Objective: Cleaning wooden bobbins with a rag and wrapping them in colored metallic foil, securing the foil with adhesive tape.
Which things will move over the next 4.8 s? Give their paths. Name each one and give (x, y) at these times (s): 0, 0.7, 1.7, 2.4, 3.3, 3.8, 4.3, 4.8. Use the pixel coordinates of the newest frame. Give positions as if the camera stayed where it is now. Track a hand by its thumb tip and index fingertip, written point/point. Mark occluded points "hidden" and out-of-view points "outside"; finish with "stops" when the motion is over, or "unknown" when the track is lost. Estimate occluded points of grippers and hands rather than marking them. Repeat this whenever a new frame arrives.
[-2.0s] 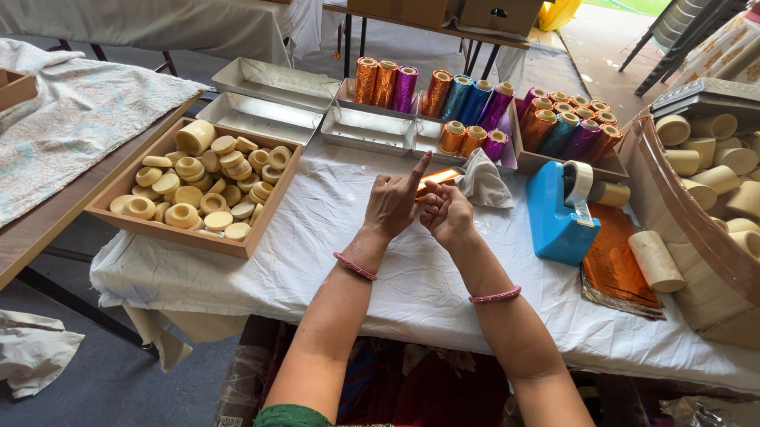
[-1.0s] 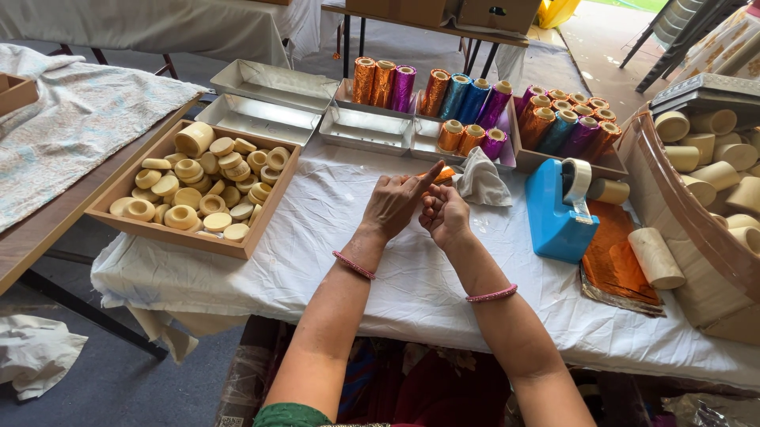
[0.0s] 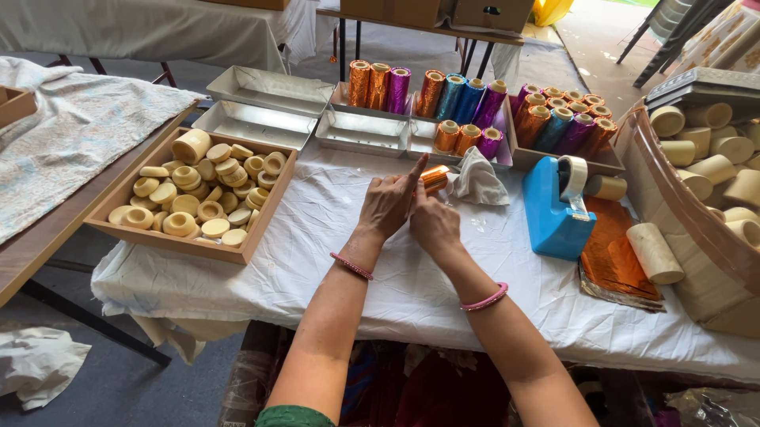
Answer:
wooden bobbin wrapped in orange foil: (430, 180) (417, 183) (411, 191) (410, 184) (412, 191) (409, 196) (411, 202) (414, 202)
left hand: (416, 188)/(421, 154) (415, 203)/(408, 148) (414, 190)/(372, 139) (415, 194)/(387, 138) (400, 192)/(383, 145) (397, 183)/(371, 152) (407, 188)/(374, 147) (415, 192)/(387, 146)
right hand: (417, 204)/(421, 176) (424, 203)/(426, 156) (423, 193)/(435, 171) (418, 200)/(429, 165) (418, 194)/(429, 180) (416, 192)/(421, 184) (415, 194)/(417, 190) (418, 192)/(426, 188)

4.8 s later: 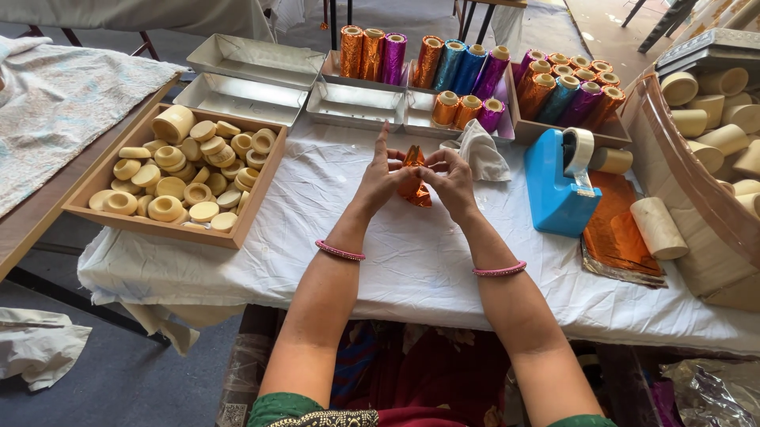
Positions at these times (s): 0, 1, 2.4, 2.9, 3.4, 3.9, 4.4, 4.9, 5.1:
left hand: (414, 169)/(383, 121) (411, 172)/(377, 115) (410, 171)/(379, 112) (411, 172)/(390, 114) (408, 171)/(375, 113) (419, 179)/(399, 119) (417, 183)/(400, 120) (414, 180)/(394, 119) (420, 184)/(415, 130)
right hand: (416, 169)/(425, 165) (420, 168)/(416, 162) (417, 167)/(416, 162) (416, 169)/(413, 162) (413, 171)/(410, 165) (421, 172)/(417, 165) (418, 177)/(414, 164) (413, 183)/(413, 175) (419, 164)/(424, 145)

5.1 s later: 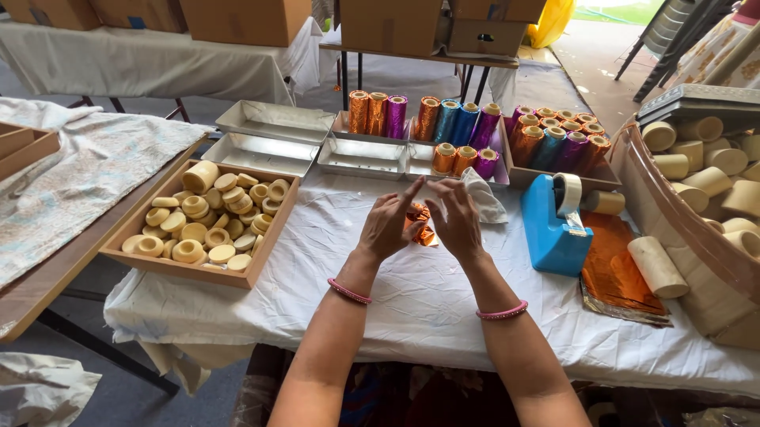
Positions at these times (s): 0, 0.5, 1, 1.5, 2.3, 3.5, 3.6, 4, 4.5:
left hand: (424, 224)/(418, 175) (426, 226)/(432, 183) (425, 216)/(396, 161) (419, 216)/(387, 161) (411, 210)/(378, 166) (422, 221)/(421, 175) (420, 220)/(419, 174) (423, 222)/(403, 167) (425, 218)/(403, 167)
right hand: (423, 205)/(427, 188) (433, 196)/(438, 186) (430, 201)/(440, 175) (421, 212)/(441, 171) (420, 212)/(445, 173) (426, 208)/(433, 168) (424, 209)/(427, 170) (431, 210)/(428, 170) (420, 206)/(425, 178)

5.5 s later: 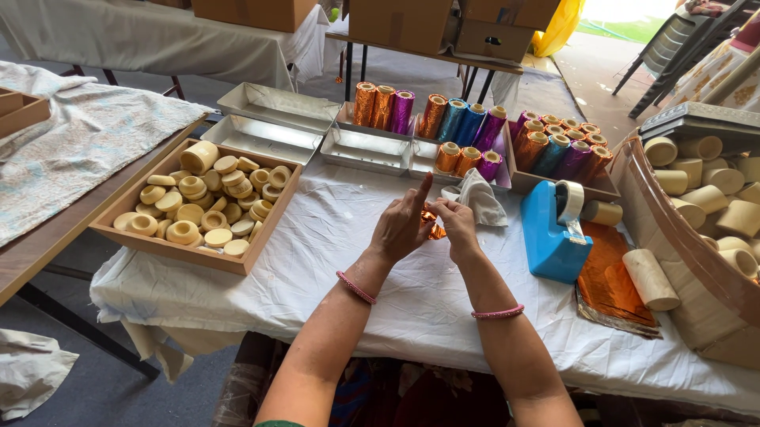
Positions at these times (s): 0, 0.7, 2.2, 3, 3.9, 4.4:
wooden bobbin wrapped in orange foil: (432, 223) (433, 227) (428, 219) (419, 199) stops
left hand: (434, 221)/(424, 174) (431, 221)/(424, 177) (432, 227)/(421, 171) (423, 215)/(405, 159) (408, 208)/(409, 184) (414, 212)/(411, 183)
right hand: (432, 204)/(431, 208) (424, 207)/(429, 212) (432, 204)/(442, 190) (452, 187)/(456, 187) (408, 219)/(421, 207) (405, 217)/(413, 201)

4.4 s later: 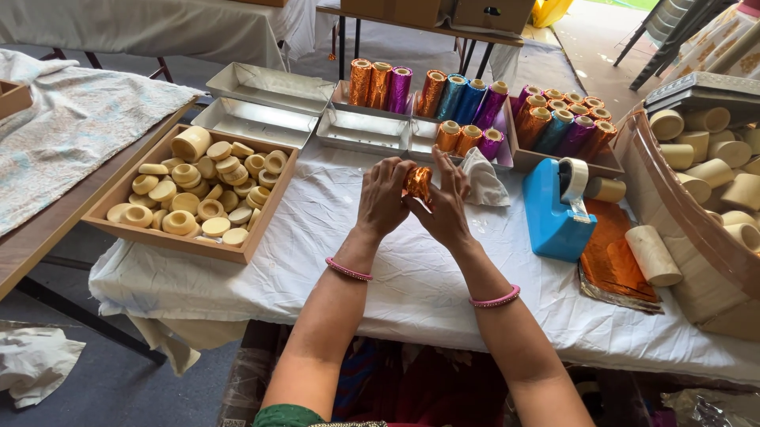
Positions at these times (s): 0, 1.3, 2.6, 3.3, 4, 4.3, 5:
left hand: (413, 193)/(411, 163) (393, 184)/(394, 140) (416, 203)/(396, 166) (419, 205)/(400, 168) (418, 209)/(404, 181) (419, 210)/(410, 177) (422, 209)/(408, 173)
right hand: (405, 199)/(413, 182) (459, 168)/(454, 162) (412, 201)/(425, 188) (410, 205)/(415, 188) (409, 202)/(419, 189) stops

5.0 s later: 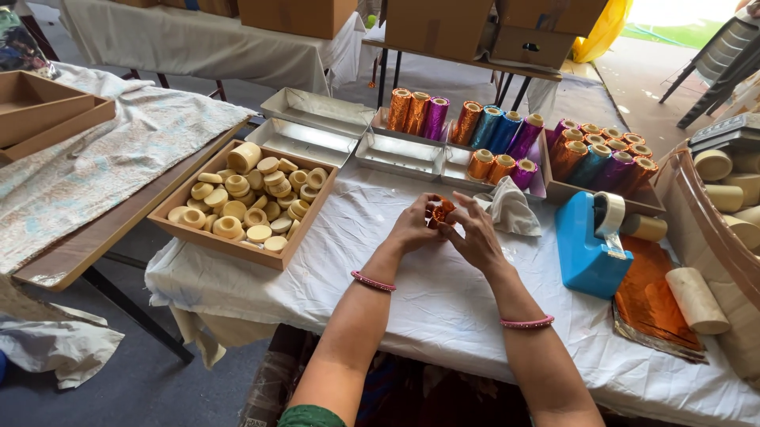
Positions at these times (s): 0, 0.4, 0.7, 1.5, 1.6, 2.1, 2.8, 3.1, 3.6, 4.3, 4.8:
wooden bobbin wrapped in orange foil: (439, 215) (442, 219) (439, 218) (440, 221) (442, 223) (446, 224) (448, 228) stops
left hand: (450, 234)/(438, 198) (448, 240)/(439, 193) (446, 241)/(437, 192) (452, 239)/(443, 193) (451, 239)/(444, 192) (453, 241)/(447, 214) (456, 242)/(453, 224) (458, 241)/(454, 213) (458, 241)/(454, 213) (454, 238)/(456, 224) (457, 241)/(454, 225)

